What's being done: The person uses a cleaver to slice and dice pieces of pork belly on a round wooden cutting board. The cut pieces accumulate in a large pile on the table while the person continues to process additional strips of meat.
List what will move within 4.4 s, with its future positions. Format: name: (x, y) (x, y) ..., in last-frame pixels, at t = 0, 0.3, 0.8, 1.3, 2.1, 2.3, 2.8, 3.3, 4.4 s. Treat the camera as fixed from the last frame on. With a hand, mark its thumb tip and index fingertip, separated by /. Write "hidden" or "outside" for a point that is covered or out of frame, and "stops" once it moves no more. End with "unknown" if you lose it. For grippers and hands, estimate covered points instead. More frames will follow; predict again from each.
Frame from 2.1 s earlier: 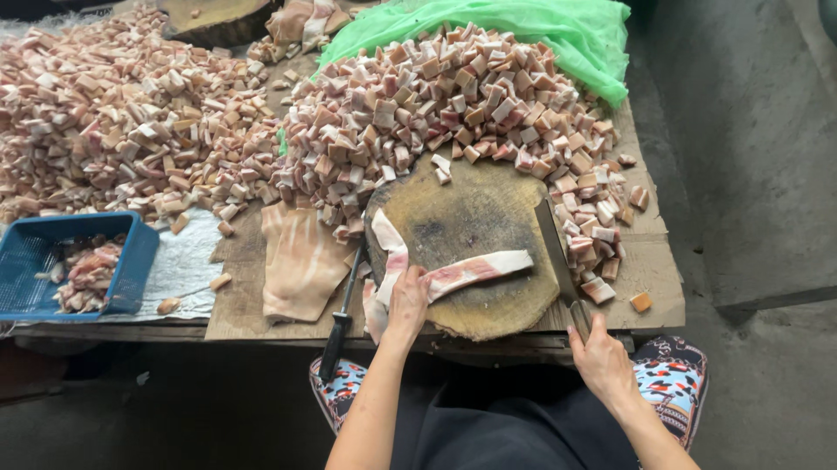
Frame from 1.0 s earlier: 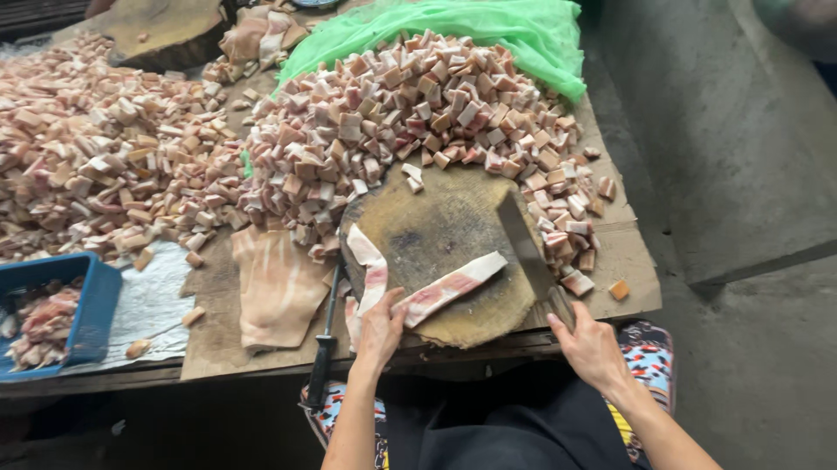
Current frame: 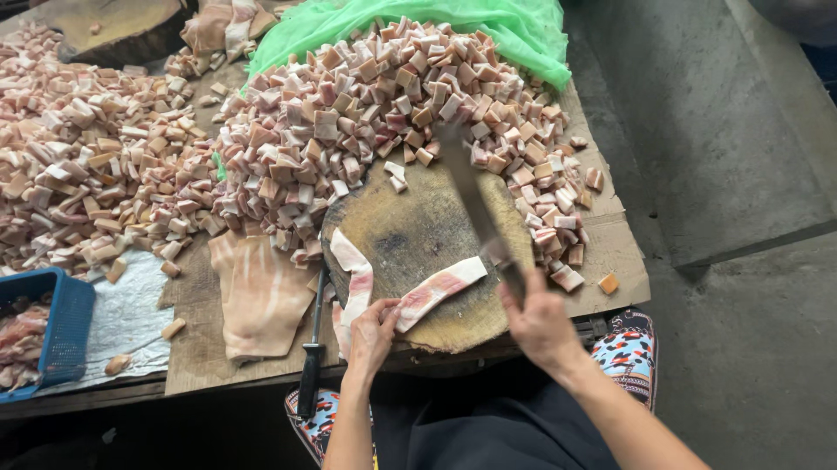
cleaver: (479, 215) (488, 230) (483, 250) (467, 261) (470, 272) (487, 240) (470, 274) (462, 235) (461, 214)
long pork belly strip: (439, 290) (435, 291) (440, 290) (442, 297) (426, 306) (443, 291) (445, 296) (455, 288) (448, 290)
left hand: (398, 312)/(398, 302) (399, 308)/(401, 298) (406, 308)/(405, 298) (411, 304)/(410, 294) (402, 309)/(401, 299) (423, 299)/(421, 290) (422, 298)/(416, 291) (434, 293)/(427, 286) (433, 294)/(429, 288)
right hand: (505, 291)/(517, 285) (515, 285)/(531, 286) (512, 301)/(526, 299) (494, 316)/(511, 306) (506, 322)/(517, 312) (512, 294)/(525, 286) (504, 330)/(517, 315) (498, 313)/(512, 298) (503, 308)/(513, 306)

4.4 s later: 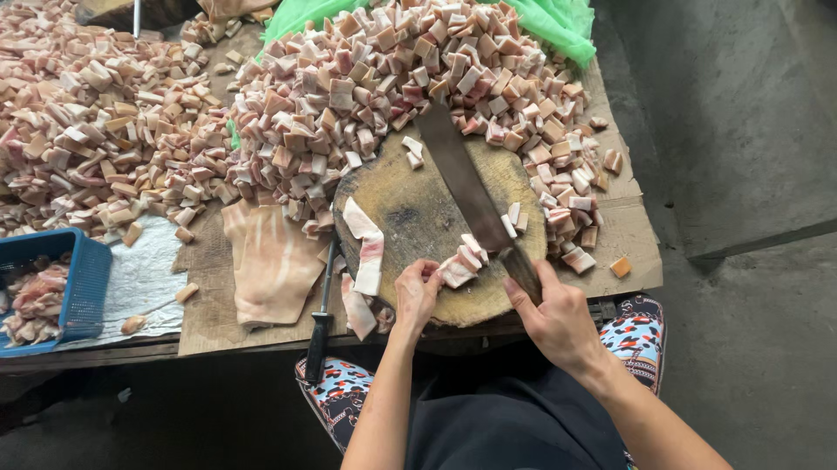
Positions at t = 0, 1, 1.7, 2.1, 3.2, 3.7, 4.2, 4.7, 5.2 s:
cleaver: (471, 192) (444, 260) (476, 324) (512, 233) (471, 241) (479, 173) (493, 154) (493, 185) (472, 232)
bent pork belly strip: (369, 243) (369, 243) (373, 238) (366, 217) (451, 271) (453, 272) (457, 270) (441, 278) (443, 284)
handful of diced pork: hidden hidden (487, 244) (497, 207) (502, 212) stops
left hand: (440, 274)/(435, 267) (442, 289)/(435, 292) (377, 248)/(360, 249) (395, 225)/(380, 224) (433, 278)/(428, 273) (440, 280)/(435, 275) (449, 272)/(441, 266) (423, 289)/(418, 271) (430, 287)/(422, 281)
right hand: (510, 288)/(521, 287) (475, 321)/(491, 311) (532, 372)/(535, 348) (540, 295)/(556, 290) (505, 300)/(522, 288) (510, 284)/(524, 279) (519, 273)/(532, 276) (526, 274)/(539, 279) (507, 294)/(521, 285)

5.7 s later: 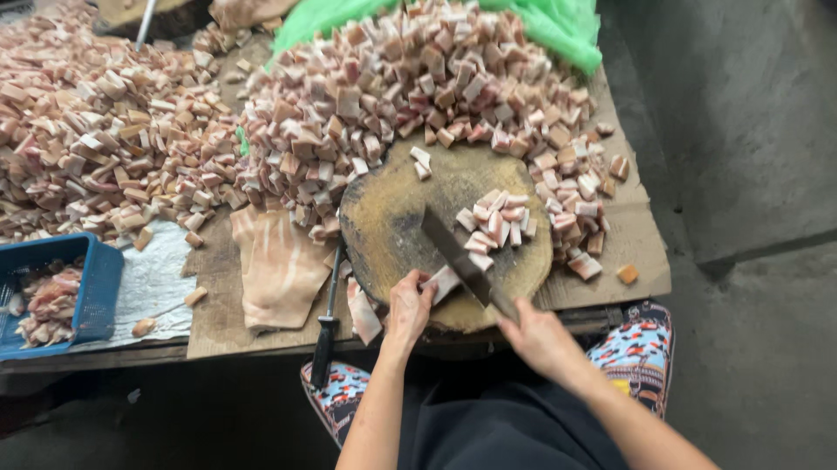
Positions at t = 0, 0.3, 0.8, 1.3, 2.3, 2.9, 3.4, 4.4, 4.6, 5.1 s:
cleaver: (462, 258) (473, 171) (461, 223) (449, 267) (529, 231) (439, 189) (480, 188) (524, 224) (522, 227) (530, 224)
handful of diced pork: (500, 219) (500, 219) (500, 219) (500, 219) (534, 165) (408, 80) hidden hidden hidden hidden
pork belly slab: (280, 268) (280, 268) (280, 268) (280, 268) (280, 268) (280, 268) (280, 268) (275, 262) (241, 241) (281, 208)
left hand: (432, 285)/(426, 279) (437, 283)/(432, 271) (440, 279)/(439, 272) (445, 289)/(435, 275) (524, 217)/(494, 192) (423, 171)/(408, 163) (202, 122)/(194, 120) (266, 277)/(252, 282) (220, 233)/(219, 232) (273, 180)/(277, 157)
right hand: (498, 317)/(511, 299) (510, 289)/(521, 288) (505, 308)/(515, 298) (488, 322)/(500, 311) (542, 290)/(544, 296) (460, 265)/(467, 261) (506, 256)/(519, 262) (545, 290)/(564, 287) (540, 291)/(559, 282) (547, 289)/(561, 281)

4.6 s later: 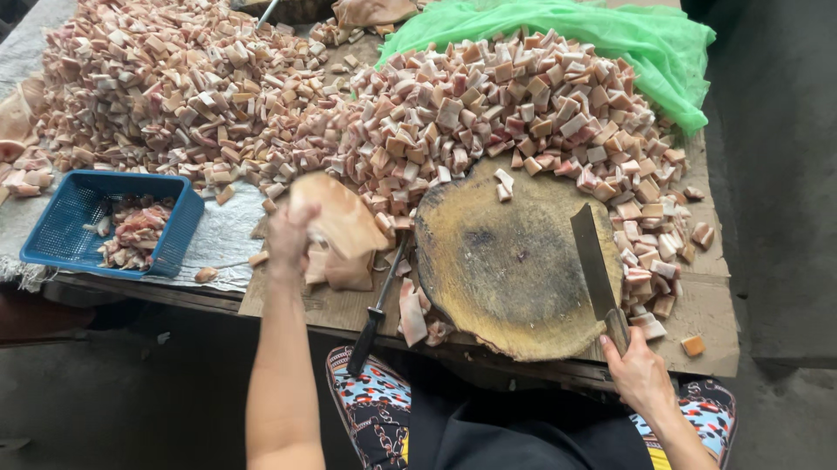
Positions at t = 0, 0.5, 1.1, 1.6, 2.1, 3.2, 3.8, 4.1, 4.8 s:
cleaver: (595, 270) (606, 269) (646, 274) (537, 289) (517, 238) (508, 254) (511, 288) (524, 283) (511, 260)
pork belly slab: (337, 219) (401, 199) (552, 273) (553, 275) (567, 274) (567, 267) (567, 266) (570, 264) (565, 276)
tapered pork strip: hidden hidden hidden hidden hidden hidden (513, 309) (472, 303) (458, 286)
left hand: (317, 208)/(314, 207) (401, 172)/(407, 153) (439, 277)/(439, 270) (496, 315)/(481, 306) (476, 310)/(473, 308) (500, 293)/(490, 293) (490, 300)/(489, 292) (456, 290)/(454, 289) (500, 271)/(482, 256)
right hand: (602, 337)/(622, 334) (611, 337)/(625, 333) (642, 358)/(640, 367) (572, 362)/(588, 345) (539, 323)/(551, 322) (525, 316)/(534, 318) (530, 360)/(547, 348) (549, 347)/(556, 345) (526, 318)/(542, 315)

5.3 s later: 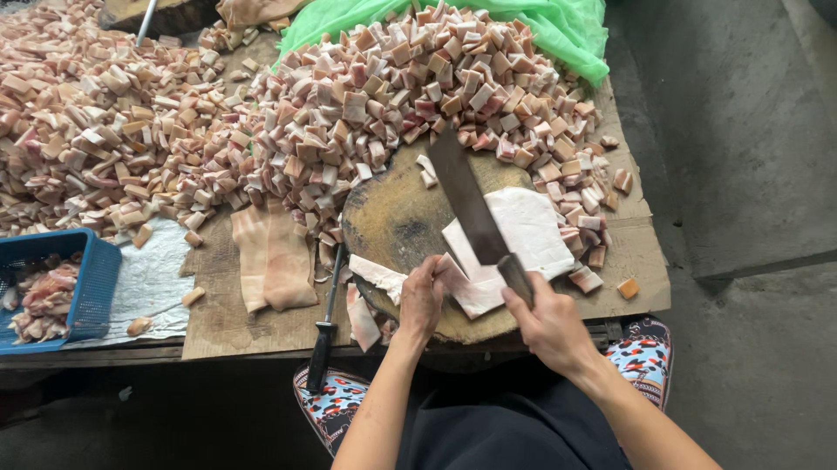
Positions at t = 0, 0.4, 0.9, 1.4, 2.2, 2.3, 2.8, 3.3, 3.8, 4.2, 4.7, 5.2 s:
cleaver: (473, 206) (479, 280) (454, 241) (510, 125) (469, 226) (473, 228) (493, 286) (505, 249) (487, 241) (490, 229) (473, 223) (463, 183)
pork belly slab: (513, 245) (514, 250) (512, 242) (495, 250) (519, 270) (519, 266) (525, 264) (524, 269) (524, 269) (526, 261) (515, 251) (515, 249)
short pork strip: hidden hidden (480, 308) (386, 264) (399, 267) stops
short pork strip: hidden hidden hidden hidden hidden hidden (486, 307) (379, 233) (373, 227) stops
left hand: (438, 278)/(442, 259) (450, 293)/(453, 282) (453, 307)/(453, 292) (361, 245)/(351, 222) (468, 268)/(455, 254) (463, 274)/(458, 258) (463, 290)/(464, 281) (356, 217)/(334, 199) (454, 242)/(447, 231) (477, 250)/(459, 237) (467, 237)/(453, 233) (470, 240)/(458, 233)
right hand: (510, 295)/(519, 293) (511, 343)/(527, 335) (486, 303)/(501, 303) (532, 266)/(543, 261) (488, 285)/(502, 287) (494, 286)/(503, 284) (521, 357)/(537, 348) (537, 328)/(543, 320) (506, 306)/(523, 299) (513, 290)/(527, 294) (492, 280)/(508, 275) (476, 235)/(490, 236)

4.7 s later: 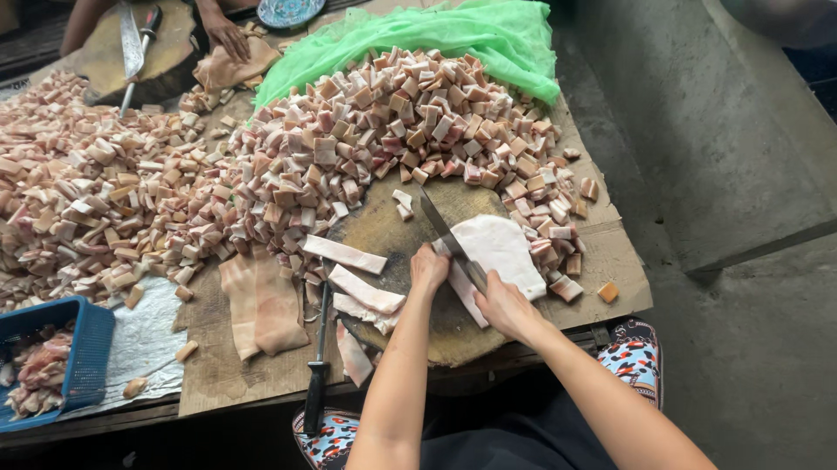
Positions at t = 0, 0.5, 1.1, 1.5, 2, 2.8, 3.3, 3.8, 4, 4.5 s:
cleaver: (449, 239) (433, 201) (483, 255) (472, 278) (460, 284) (503, 264) (517, 268) (478, 169) (432, 275) (412, 223)
pork belly slab: (494, 261) (493, 260) (487, 270) (490, 261) (480, 248) (454, 272) (451, 290) (451, 290) (451, 290) (462, 290)
short pork strip: hidden hidden hidden (463, 300) (398, 278) (356, 286) stops
left hand: (447, 252)/(434, 249) (449, 255)/(438, 249) (445, 286)/(445, 280) (449, 305)/(453, 296) (369, 276)/(372, 270) (448, 304)/(429, 273) (458, 335)/(477, 329) (373, 297)/(366, 282) (399, 277)/(391, 262) (435, 274)/(423, 261)
right hand: (473, 294)/(489, 287) (452, 252)/(466, 251) (509, 339)/(525, 327) (499, 339)/(516, 331) (499, 344)/(512, 334) (533, 330)/(542, 326) (545, 337)/(553, 328) (493, 304)/(507, 294) (463, 315)/(477, 301) (442, 281)/(457, 273)

